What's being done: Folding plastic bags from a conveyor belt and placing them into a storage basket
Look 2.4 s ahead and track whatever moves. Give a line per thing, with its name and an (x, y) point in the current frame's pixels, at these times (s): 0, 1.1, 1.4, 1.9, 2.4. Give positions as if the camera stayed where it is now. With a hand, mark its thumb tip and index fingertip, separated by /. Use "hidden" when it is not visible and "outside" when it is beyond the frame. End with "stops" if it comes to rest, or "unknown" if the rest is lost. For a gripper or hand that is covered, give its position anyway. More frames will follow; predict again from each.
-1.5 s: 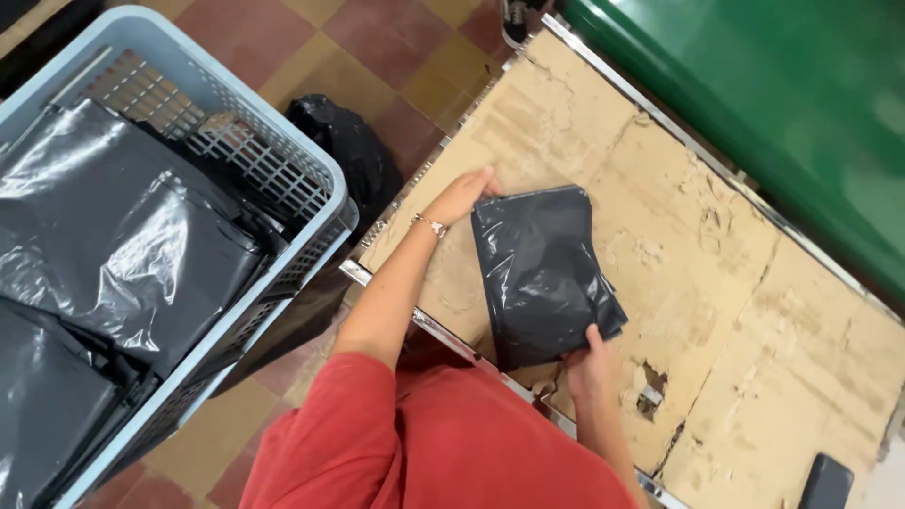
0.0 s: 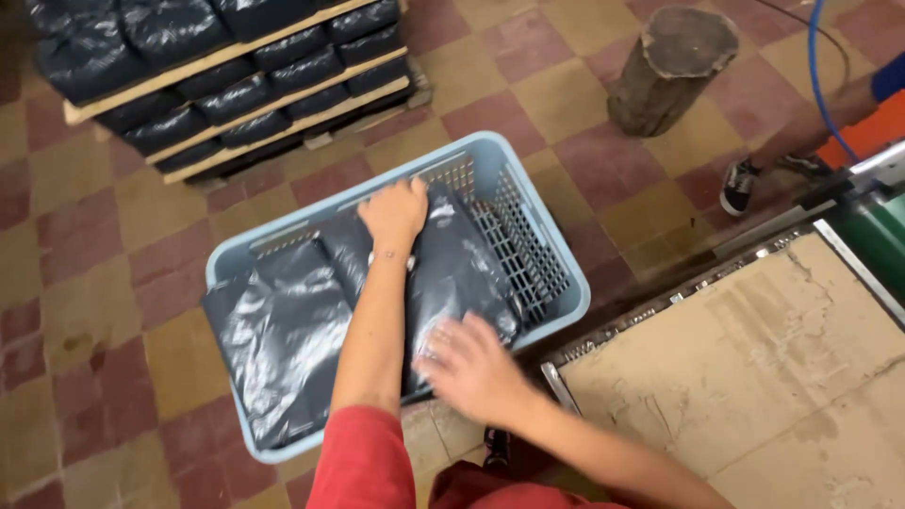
left hand: (413, 182)/(407, 199) (680, 372)/(678, 362) outside outside outside
right hand: (437, 373)/(425, 356) outside outside outside outside

